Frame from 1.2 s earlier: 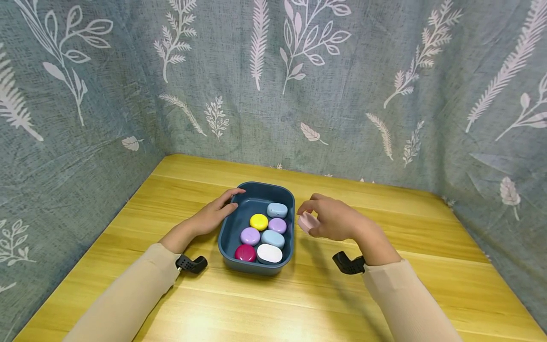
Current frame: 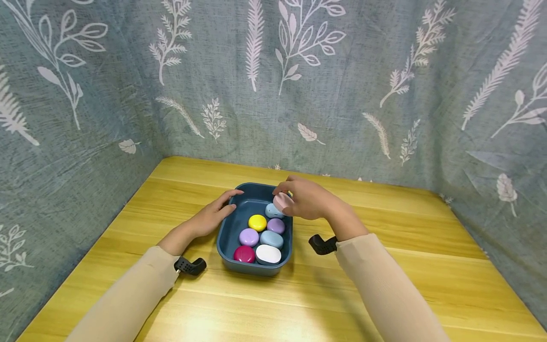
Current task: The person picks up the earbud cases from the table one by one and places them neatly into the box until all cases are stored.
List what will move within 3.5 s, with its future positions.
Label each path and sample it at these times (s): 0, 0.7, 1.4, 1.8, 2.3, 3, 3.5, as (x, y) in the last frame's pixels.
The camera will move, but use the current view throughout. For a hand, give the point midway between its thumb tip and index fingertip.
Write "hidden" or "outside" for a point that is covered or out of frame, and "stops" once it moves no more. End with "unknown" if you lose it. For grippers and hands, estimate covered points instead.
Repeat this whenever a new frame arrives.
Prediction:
pale pink earbud case: (283, 202) (269, 199) (260, 200) (258, 201) (254, 204) stops
right hand: (285, 203) (271, 199) (263, 200) (262, 200) (259, 202) stops

